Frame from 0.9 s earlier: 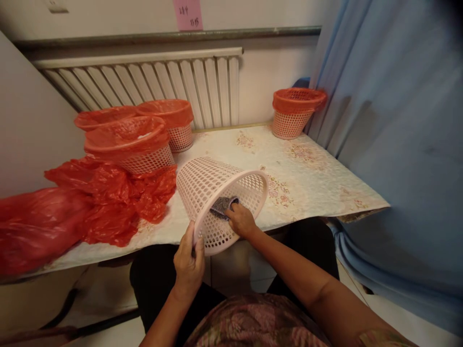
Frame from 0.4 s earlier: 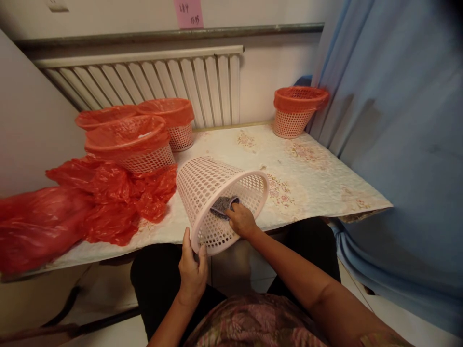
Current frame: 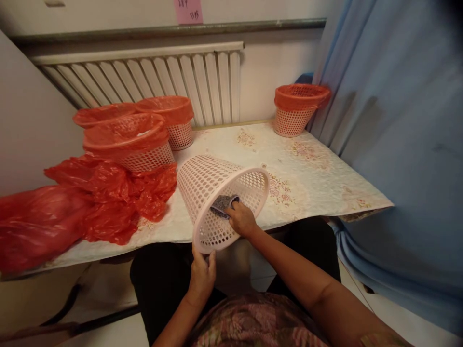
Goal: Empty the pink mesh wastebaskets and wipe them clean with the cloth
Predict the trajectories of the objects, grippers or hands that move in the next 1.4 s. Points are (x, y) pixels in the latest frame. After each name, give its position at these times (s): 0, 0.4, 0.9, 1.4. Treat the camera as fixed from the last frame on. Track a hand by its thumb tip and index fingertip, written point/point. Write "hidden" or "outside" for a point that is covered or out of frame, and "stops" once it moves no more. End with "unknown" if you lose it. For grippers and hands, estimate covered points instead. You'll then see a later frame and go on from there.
pink mesh wastebasket: (220, 200) (226, 191) (230, 187) (241, 178)
gray cleaning cloth: (224, 205) (226, 204) (231, 201) (248, 188)
left hand: (212, 250)/(198, 236) (217, 238)/(205, 219) (217, 220)/(212, 197) (233, 221)/(228, 200)
right hand: (231, 217)/(227, 212) (228, 214)/(223, 208) (237, 209)/(233, 207) (250, 199)/(245, 195)

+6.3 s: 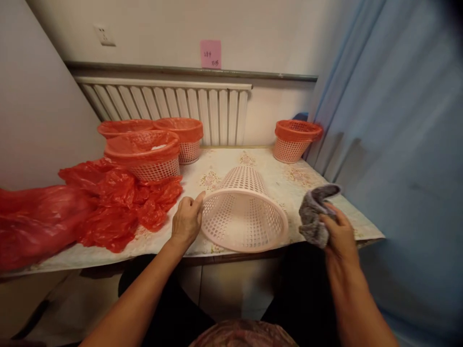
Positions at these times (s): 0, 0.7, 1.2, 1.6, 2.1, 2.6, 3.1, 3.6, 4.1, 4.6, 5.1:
pink mesh wastebasket: (245, 206) (231, 205) (233, 199) (233, 197) (237, 199) (235, 196) (241, 207) (237, 201) (234, 197) (232, 194) (230, 197)
gray cleaning cloth: (315, 214) (257, 205) (263, 185) (274, 194) (242, 181) (275, 180) (228, 185) (276, 182) (220, 180) (259, 177) (267, 182)
left hand: (201, 207)/(204, 193) (253, 226)/(255, 219) (230, 238)/(238, 235) (228, 242)/(242, 224) (224, 247)/(234, 233) (227, 243)/(237, 234) (225, 226)/(227, 219) (225, 218)/(228, 217) unknown
right hand: (318, 216)/(320, 206) (260, 217)/(252, 204) (264, 194)/(258, 184) (269, 203)/(266, 191) (245, 193)/(238, 182) (273, 187)/(270, 178) (229, 200)/(220, 189) (278, 189)/(274, 181) (220, 196)/(213, 185) (256, 186)/(252, 178) (263, 191)/(260, 181)

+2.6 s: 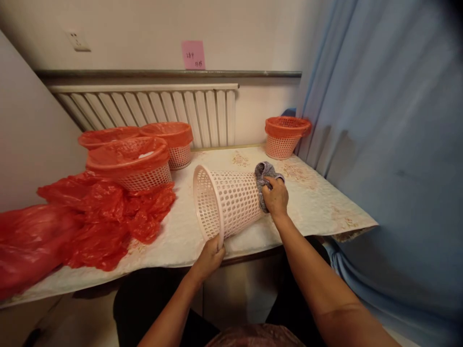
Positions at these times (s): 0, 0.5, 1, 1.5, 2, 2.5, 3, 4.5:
pink mesh wastebasket: (229, 200) (235, 211) (230, 205) (228, 201) (226, 197) (224, 201) (231, 209) (232, 206)
gray cleaning cloth: (268, 179) (219, 190) (269, 181) (210, 185) (251, 177) (260, 181) (228, 183) (215, 182)
left hand: (224, 249)/(234, 238) (220, 233)/(222, 224) (219, 224)/(223, 222) unknown
right hand: (266, 186)/(263, 177) (221, 206)/(211, 195) (271, 188)/(267, 180) (212, 202)/(204, 192) (249, 187)/(245, 179) (256, 191)/(253, 182) (233, 195)/(225, 187) (216, 196)/(208, 187)

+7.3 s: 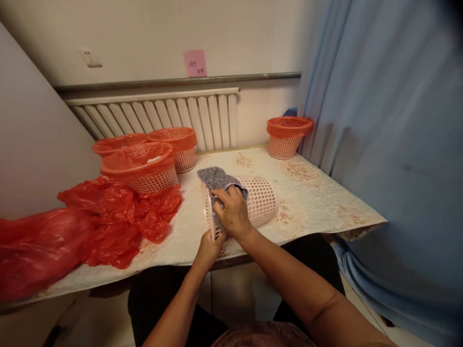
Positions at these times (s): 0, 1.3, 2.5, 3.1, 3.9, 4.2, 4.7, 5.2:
pink mesh wastebasket: (239, 203) (238, 203) (237, 204) (235, 201) (231, 199) (237, 200) (233, 194) (233, 200)
gray cleaning cloth: (221, 184) (223, 186) (220, 187) (268, 179) (264, 182) (219, 189) (267, 181) (278, 189)
left hand: (228, 231)/(227, 228) (230, 227)/(229, 222) (233, 228)/(233, 221) (229, 226)/(228, 221) (227, 228)/(226, 225) (224, 223)/(224, 219) (228, 217)/(227, 214) (231, 218)/(228, 218)
right hand: (219, 200)/(211, 191) (224, 196)/(216, 187) (221, 200)/(213, 190) (270, 184)/(266, 177) (263, 191)/(259, 183) (217, 204)/(211, 194) (267, 188)/(264, 181) (276, 195)/(274, 187)

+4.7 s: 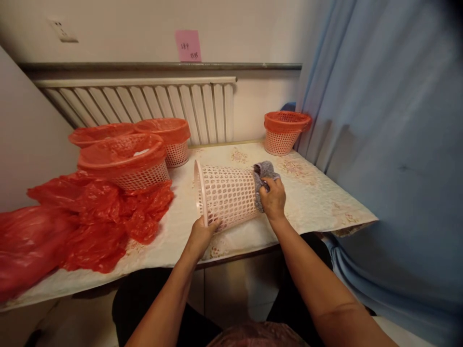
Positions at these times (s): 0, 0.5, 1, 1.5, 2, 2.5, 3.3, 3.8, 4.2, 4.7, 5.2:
pink mesh wastebasket: (229, 194) (228, 201) (235, 204) (227, 202) (229, 199) (234, 203) (228, 202) (229, 200) (227, 201) (224, 203) (233, 209)
gray cleaning cloth: (265, 179) (276, 188) (216, 185) (247, 181) (271, 182) (217, 186) (271, 183) (215, 196) (256, 182) (251, 185) (234, 187)
left hand: (223, 219)/(221, 215) (226, 221)/(223, 220) (228, 227)/(226, 215) (222, 233)/(223, 229) (223, 233)/(225, 228) (222, 229)/(222, 222) (220, 242)/(223, 234) (211, 228)/(219, 232) (209, 221)/(222, 225) (210, 213)/(225, 214) (200, 202)/(221, 206)
right hand: (264, 188)/(261, 180) (273, 195)/(271, 187) (217, 200)/(207, 191) (249, 190)/(243, 183) (268, 190)/(265, 182) (215, 201)/(207, 191) (271, 190)/(268, 182) (214, 216)/(206, 205) (255, 193)/(250, 185) (249, 195)/(244, 186) (238, 200)/(231, 191)

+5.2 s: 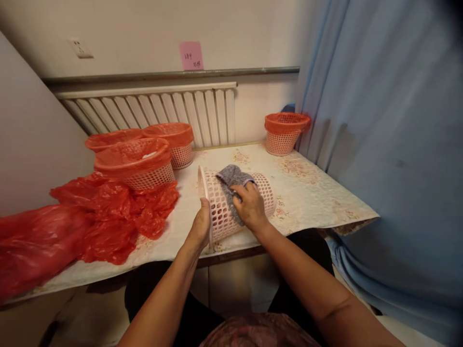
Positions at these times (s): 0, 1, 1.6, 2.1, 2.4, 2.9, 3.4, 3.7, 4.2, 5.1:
pink mesh wastebasket: (234, 203) (230, 198) (231, 198) (233, 195) (234, 193) (230, 194) (229, 206) (229, 207) (225, 208) (223, 203)
gray cleaning cloth: (234, 183) (240, 188) (271, 182) (228, 193) (223, 196) (249, 206) (274, 194) (270, 186) (275, 207) (267, 226)
left hand: (203, 197)/(223, 201) (212, 209)/(225, 216) (207, 194)/(223, 201) (207, 185)/(222, 192) (207, 191)/(219, 196) (210, 197)/(222, 202) (194, 213)/(199, 222) (193, 219)/(197, 227) (183, 222)/(189, 227) (187, 222)/(196, 228)
right hand: (238, 195)/(232, 187) (238, 202)/(233, 192) (270, 191)/(267, 183) (228, 207)/(222, 197) (216, 212)/(210, 202) (248, 216)/(245, 208) (279, 199)/(271, 190) (271, 183)/(266, 179) (261, 192)/(261, 196) (269, 212)/(266, 212)

